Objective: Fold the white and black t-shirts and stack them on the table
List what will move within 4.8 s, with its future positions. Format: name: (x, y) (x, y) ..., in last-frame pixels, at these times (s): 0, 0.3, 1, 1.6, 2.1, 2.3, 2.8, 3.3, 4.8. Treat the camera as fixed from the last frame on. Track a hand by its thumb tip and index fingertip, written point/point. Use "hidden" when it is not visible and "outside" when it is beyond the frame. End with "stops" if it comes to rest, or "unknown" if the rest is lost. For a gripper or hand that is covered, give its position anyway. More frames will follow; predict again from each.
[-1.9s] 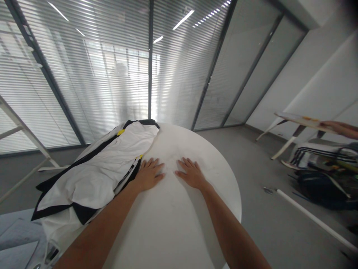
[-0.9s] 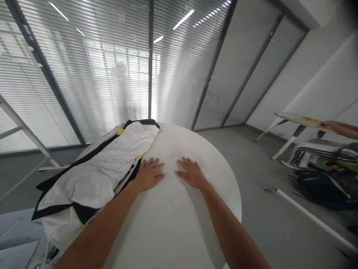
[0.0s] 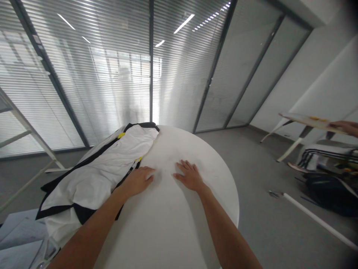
plain white t-shirt: (105, 166) (105, 166) (115, 163) (163, 171) (161, 172) (160, 172) (154, 166) (162, 173) (166, 198)
right hand: (175, 174)/(177, 163) (175, 174)/(177, 164) (180, 171)/(178, 165) (180, 168)/(175, 172) (176, 170)/(172, 171) (175, 170)/(171, 174) (193, 166)/(184, 159) (192, 163)/(180, 165) (199, 177)/(197, 179)

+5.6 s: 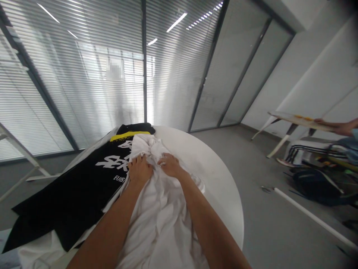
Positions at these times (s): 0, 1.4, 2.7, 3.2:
left hand: (148, 164)/(145, 154) (124, 150)/(119, 142) (128, 153)/(123, 146) (137, 159)/(136, 152)
right hand: (163, 165)/(158, 163) (205, 156)/(210, 150) (187, 159)/(188, 154) (186, 159)/(188, 154)

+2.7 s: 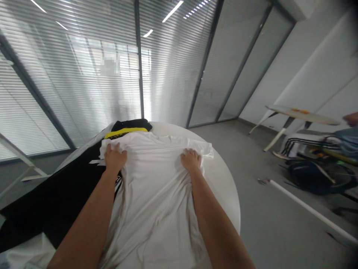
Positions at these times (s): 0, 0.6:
left hand: (124, 150)/(118, 143) (133, 156)/(132, 149)

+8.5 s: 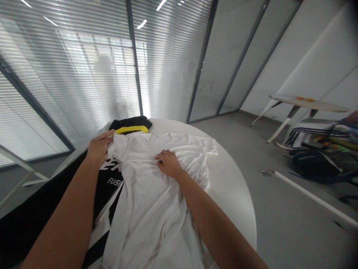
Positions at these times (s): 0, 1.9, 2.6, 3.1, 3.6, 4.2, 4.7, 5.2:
plain white t-shirt: (156, 194) (156, 194) (160, 193) stops
left hand: (115, 138)/(116, 130) (130, 144)/(132, 139) (129, 148)/(131, 141) stops
right hand: (159, 162)/(155, 160) (160, 162)/(155, 159) (189, 145)/(187, 141) (209, 151)/(210, 150) (208, 144)/(207, 144) (210, 144)/(209, 144) (195, 147)/(188, 143) (186, 151)/(183, 147)

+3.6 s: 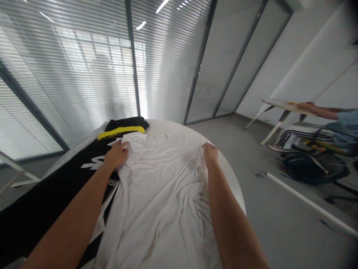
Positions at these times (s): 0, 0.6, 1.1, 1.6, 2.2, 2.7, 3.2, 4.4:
plain white t-shirt: (161, 194) (160, 194) (159, 194) (158, 194) (155, 194) (156, 194) (158, 194) (150, 200)
left hand: (126, 149)/(127, 143) (125, 149)/(127, 142) (125, 149)/(127, 143) (126, 149)/(127, 143) (126, 148)/(127, 142) (126, 148)/(127, 142) (126, 148)/(127, 142) (150, 150)/(150, 145)
right hand: (204, 146)/(202, 145) (205, 145)/(204, 146) (191, 148)/(184, 144) (182, 152)/(179, 148) (176, 150)/(177, 142) (181, 149)/(182, 143) (193, 150)/(193, 150) (144, 162)/(146, 167)

